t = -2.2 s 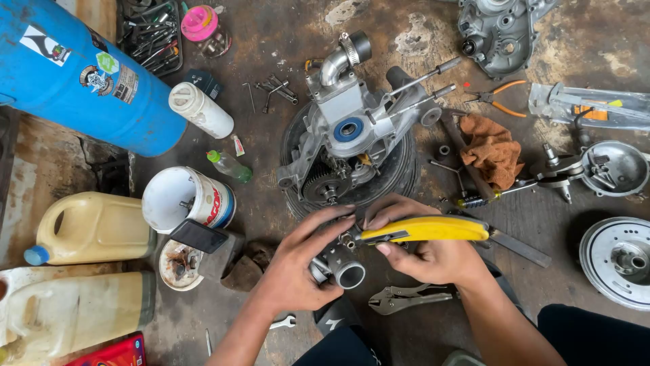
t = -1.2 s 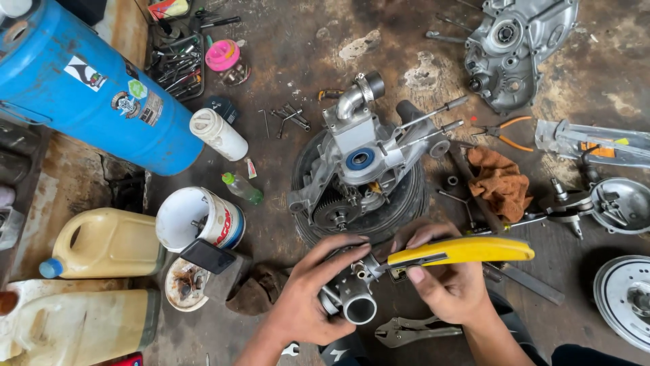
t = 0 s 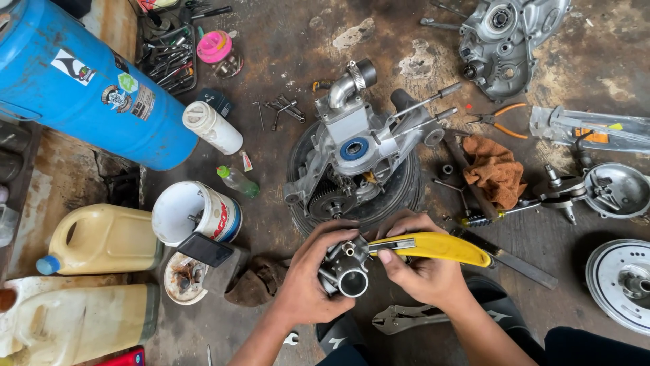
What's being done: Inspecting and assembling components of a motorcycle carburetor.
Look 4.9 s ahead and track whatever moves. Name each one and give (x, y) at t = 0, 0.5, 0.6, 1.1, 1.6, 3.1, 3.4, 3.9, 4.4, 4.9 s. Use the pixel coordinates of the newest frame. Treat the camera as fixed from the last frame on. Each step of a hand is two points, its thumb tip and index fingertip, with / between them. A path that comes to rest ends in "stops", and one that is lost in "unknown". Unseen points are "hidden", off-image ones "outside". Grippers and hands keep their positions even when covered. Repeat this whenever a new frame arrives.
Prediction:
silver carburetor body: (344, 268) (345, 268) (344, 269) (344, 268) (345, 268) (345, 253) (344, 250) (347, 243) (351, 246) (347, 250)
yellow utility knife: (431, 247) (424, 251) (424, 252) (424, 263) (424, 267) (433, 244) (440, 246) (407, 258) (425, 250) (411, 270)
left hand: (355, 292)/(357, 235) (353, 292)/(355, 236) (354, 291)/(355, 235) (353, 290)/(354, 235) (354, 289)/(354, 234) (356, 269)/(353, 225) (354, 266)/(335, 214) (366, 266)/(326, 205) (365, 275)/(338, 210) (358, 276)/(344, 210)
right hand: (380, 257)/(391, 238) (375, 260)/(386, 240) (375, 259)/(386, 242) (372, 263)/(389, 245) (372, 263)/(389, 249) (386, 249)/(398, 237) (401, 239)/(406, 222) (358, 257)/(379, 223) (385, 241)/(401, 214) (373, 266)/(373, 245)

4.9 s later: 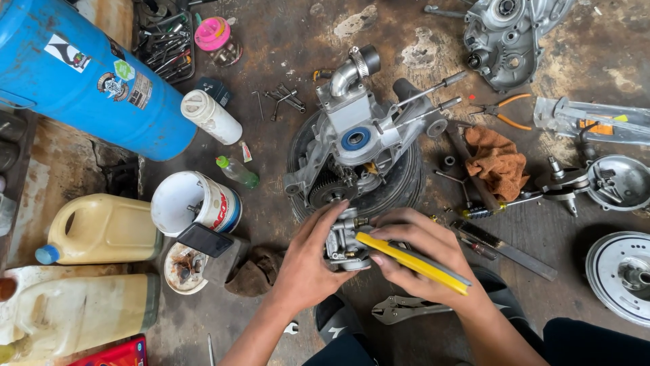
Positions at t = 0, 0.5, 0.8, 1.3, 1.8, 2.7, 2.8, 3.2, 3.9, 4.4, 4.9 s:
silver carburetor body: (347, 242) (346, 241) (346, 241) (345, 240) (344, 241) (343, 240) (343, 239) (358, 243) (401, 237) (371, 247) (371, 249)
yellow utility knife: (413, 262) (409, 262) (405, 261) (410, 260) (409, 257) (408, 258) (417, 257) (462, 237) (478, 223) (431, 238) (402, 234)
left hand: (358, 269)/(345, 202) (355, 266)/(343, 203) (356, 263)/(344, 203) (351, 265)/(344, 204) (351, 266)/(344, 206) (349, 263)/(345, 205) (352, 261)/(343, 204) (363, 267)/(346, 211) (344, 277)/(336, 247) (337, 257)/(336, 260) (352, 249)/(359, 226)
right hand: (374, 258)/(374, 237) (369, 257)/(370, 237) (368, 256)/(369, 236) (372, 257)/(371, 240) (370, 254)/(369, 238) (371, 257)/(369, 239) (377, 252)/(378, 236) (432, 216)/(433, 188) (443, 213)/(448, 194) (401, 228)/(411, 211) (378, 234)/(380, 213)

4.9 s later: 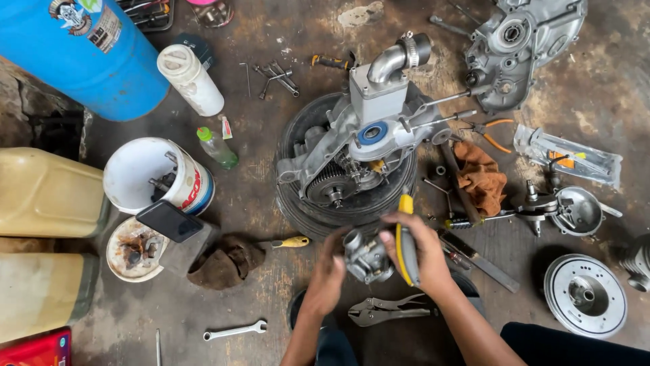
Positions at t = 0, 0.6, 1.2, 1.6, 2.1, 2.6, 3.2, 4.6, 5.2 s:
silver carburetor body: (367, 254) (255, 251) (299, 261) (280, 264) (262, 272) (282, 277) (288, 271) (286, 275) (301, 269)
yellow utility knife: (406, 242) (430, 277) outside outside outside (437, 355) (382, 330) hidden (373, 296)
left hand: (347, 253)/(349, 228) (214, 250)/(233, 232) (282, 264)/(284, 248) (255, 268)/(260, 256) (239, 271)/(242, 260) (273, 271)/(270, 263) (266, 271)/(276, 265) (270, 274)/(279, 263) (285, 257)/(286, 245)
right hand: (380, 239)/(384, 218) (409, 251)/(389, 188) (400, 253)/(373, 222) (443, 239)/(445, 221) (475, 270)/(463, 239) (421, 244)/(401, 238) (341, 250)/(341, 249) (310, 284)/(313, 280) (306, 280)/(300, 262)

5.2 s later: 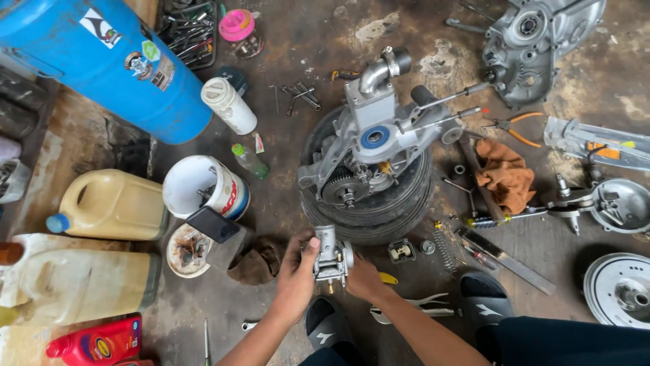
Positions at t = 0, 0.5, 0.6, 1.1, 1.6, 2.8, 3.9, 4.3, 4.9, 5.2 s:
silver carburetor body: (330, 256) (328, 223) (339, 216) (344, 216) (339, 219) (335, 222) (329, 222) (334, 226) (356, 237) (363, 242)
left hand: (314, 244)/(317, 235) (319, 238)/(312, 232) (326, 237)/(320, 223) (323, 235)/(323, 226) (321, 240)/(321, 230) (335, 241)/(324, 199) (329, 231)/(323, 193) (339, 242)/(321, 217) (370, 245)/(346, 233) (378, 252)/(353, 236)
right hand: (343, 277)/(338, 259) (322, 253)/(330, 204) (333, 247)/(346, 195) (341, 245)/(352, 191) (338, 241)/(346, 195) (337, 245)/(343, 201) (343, 251)/(353, 220) (354, 224)/(354, 221) (467, 210)/(467, 206) (462, 221)/(466, 217)

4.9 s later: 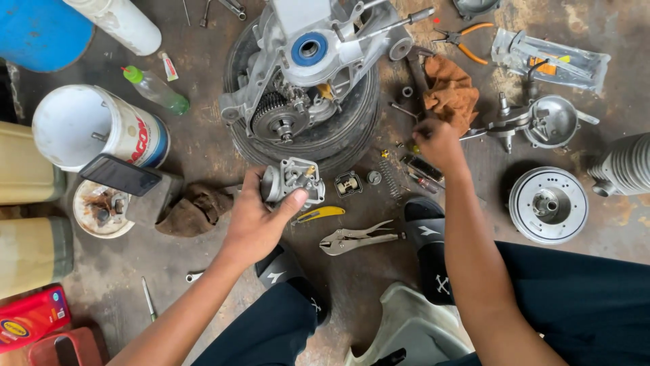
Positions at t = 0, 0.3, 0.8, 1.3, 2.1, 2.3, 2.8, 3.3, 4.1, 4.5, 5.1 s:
silver carburetor body: (292, 184) (302, 189) (307, 193) (306, 196) (303, 220) (306, 235) (319, 242) (315, 241) (307, 230) (292, 230) (295, 223)
small brass carburetor jet: hidden hidden hidden hidden hidden (332, 243) (350, 253) (347, 255) (336, 251) (331, 227) (332, 216)
left hand: (309, 193)/(282, 180) (319, 200)/(291, 183) (326, 204)/(296, 186) (325, 207)/(297, 188) (327, 261)/(296, 186) (332, 286)/(293, 198) (349, 294)/(306, 201) (350, 289)/(301, 203) (346, 271)/(290, 195) (341, 263)/(283, 191) (341, 256)/(282, 187)
right hand: (415, 137)/(414, 132) (409, 148)/(413, 145) (404, 149)/(411, 147) (408, 136)/(417, 135) (340, 238)/(336, 229) (350, 261)/(339, 247) (368, 258)/(367, 250) (370, 259)/(365, 256) (365, 265)/(351, 260) (361, 233)/(348, 224) (359, 224)/(346, 215)

